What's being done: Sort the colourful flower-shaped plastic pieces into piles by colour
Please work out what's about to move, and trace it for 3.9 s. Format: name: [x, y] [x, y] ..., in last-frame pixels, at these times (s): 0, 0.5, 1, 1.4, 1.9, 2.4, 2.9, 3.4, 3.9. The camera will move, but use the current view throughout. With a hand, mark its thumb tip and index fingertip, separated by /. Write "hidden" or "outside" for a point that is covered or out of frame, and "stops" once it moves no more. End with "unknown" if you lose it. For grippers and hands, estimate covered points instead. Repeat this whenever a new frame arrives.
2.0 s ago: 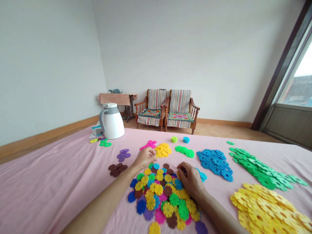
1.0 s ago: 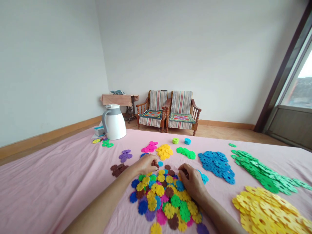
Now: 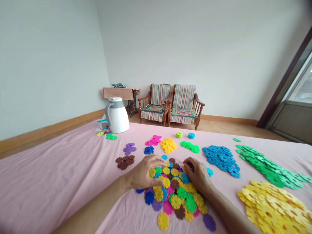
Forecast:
purple flower piece: [157, 205] [157, 205] [157, 205] [157, 205] [157, 205] [157, 205] [157, 205] [156, 205] [166, 181]
left hand: [164, 186]/[167, 168] [176, 189]/[182, 175] [165, 176]/[169, 169] [161, 168]/[165, 168] [158, 164]/[163, 163] [159, 166]/[162, 167] [159, 167]/[162, 168] [157, 164]/[161, 166] [164, 170]/[164, 171]
right hand: [187, 165]/[184, 166] [188, 162]/[185, 163] [182, 172]/[178, 168] [188, 172]/[184, 172] [186, 169]/[181, 168] [175, 182]/[171, 177] [181, 172]/[176, 171] [158, 208]/[155, 208] [170, 183]/[168, 183]

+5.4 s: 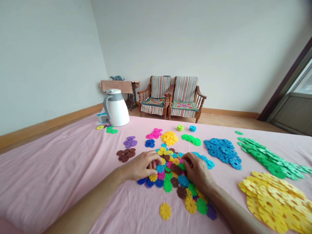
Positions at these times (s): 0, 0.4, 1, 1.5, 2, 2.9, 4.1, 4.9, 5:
purple flower piece: [150, 183] [146, 178] [149, 183] [134, 143] hidden hidden hidden hidden hidden
purple flower piece: hidden hidden hidden hidden hidden hidden [147, 157] [148, 152] [140, 144]
left hand: [157, 172]/[161, 167] [146, 184]/[150, 182] [145, 188]/[151, 181] [134, 143]/[133, 143] [151, 168]/[154, 163] [156, 171]/[160, 166] [147, 162]/[149, 159] [147, 151]/[145, 150] [140, 143]/[137, 144]

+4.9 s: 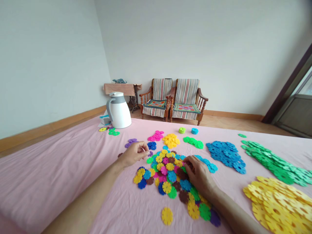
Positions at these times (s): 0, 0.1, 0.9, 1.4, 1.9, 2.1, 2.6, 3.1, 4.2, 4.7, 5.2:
purple flower piece: [150, 154] [142, 146] hidden hidden hidden hidden hidden hidden hidden hidden hidden
left hand: [149, 153]/[146, 153] [142, 146]/[139, 146] [154, 202]/[160, 162] [177, 189]/[178, 160] [180, 188]/[184, 164] [193, 202]/[196, 176] [212, 209]/[211, 198] [174, 157]/[172, 146] [172, 163]/[169, 158] [173, 167]/[174, 158] [173, 166]/[174, 158]
right hand: [186, 164]/[184, 165] [186, 164]/[184, 165] [183, 165]/[180, 164] [190, 158]/[187, 156] [192, 156]/[189, 156] [201, 151]/[195, 154] [207, 149]/[200, 152] [178, 172]/[174, 157] [175, 178]/[170, 166] [203, 166]/[195, 161] [202, 166]/[195, 163]

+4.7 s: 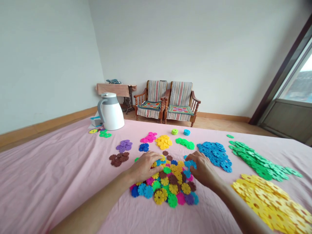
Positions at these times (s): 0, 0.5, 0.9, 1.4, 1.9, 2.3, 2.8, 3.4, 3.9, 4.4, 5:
yellow flower piece: hidden hidden hidden [180, 169] [177, 172] [175, 173] [177, 171] [183, 168] [171, 145] hidden hidden
left hand: [164, 168]/[166, 159] [164, 168]/[166, 159] [163, 168]/[166, 159] [161, 164]/[159, 163] [167, 174]/[171, 168] [167, 175]/[170, 168] [168, 175]/[169, 169] [167, 175]/[168, 169] [167, 174]/[164, 168] [166, 173]/[164, 168] [165, 171]/[164, 165]
right hand: [193, 167]/[186, 162] [192, 167]/[186, 164] [192, 166]/[186, 163] [181, 170]/[177, 164] [180, 176]/[177, 169] [179, 174]/[177, 172] [179, 173]/[176, 168] [182, 165]/[182, 167] [175, 147]/[173, 148] [171, 159]/[171, 157] [167, 154]/[168, 154]

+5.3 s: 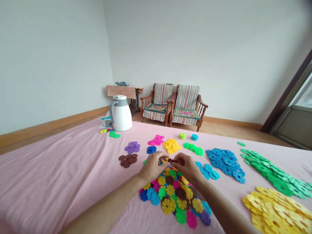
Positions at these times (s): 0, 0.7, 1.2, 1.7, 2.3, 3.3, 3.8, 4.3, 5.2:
brown flower piece: [169, 160] [157, 155] [133, 158] hidden hidden hidden hidden hidden hidden
brown flower piece: hidden [169, 180] [169, 180] [170, 178] [131, 164] hidden hidden hidden hidden
brown flower piece: [181, 193] [181, 193] [181, 193] [181, 193] [181, 193] [180, 184] [136, 162] hidden hidden
left hand: [170, 164]/[171, 160] [155, 155]/[156, 155] [137, 156]/[139, 154] [171, 184]/[176, 180] [135, 159]/[137, 163] [178, 181]/[182, 185] [138, 157]/[141, 162] [152, 168]/[156, 167] [160, 165]/[160, 167]
right hand: [173, 163]/[175, 164] [185, 160]/[185, 157] [189, 161]/[187, 158] [188, 162]/[186, 160] [188, 162]/[186, 161] stops

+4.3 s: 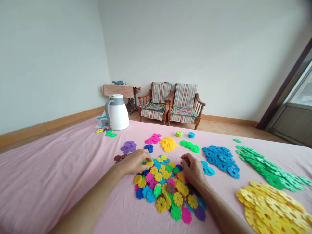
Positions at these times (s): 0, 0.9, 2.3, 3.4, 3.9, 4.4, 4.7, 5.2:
yellow flower piece: [150, 163] [155, 163] [164, 157] hidden [162, 150] [165, 151] [165, 151] hidden
light blue flower piece: hidden hidden hidden [161, 158] [161, 158] [161, 158] [162, 157] [174, 158]
left hand: [148, 167]/[153, 165] [156, 163]/[156, 166] [164, 159]/[165, 156] [160, 158]/[156, 157] [161, 153]/[160, 152] [161, 151]/[161, 151] [161, 159]/[161, 156] [172, 158]/[171, 155]
right hand: [184, 161]/[181, 160] [183, 161]/[181, 160] [183, 161]/[181, 160] [183, 161]/[181, 160] [183, 161]/[180, 160] [183, 162]/[180, 160] [183, 161]/[180, 160] [177, 160]/[176, 158]

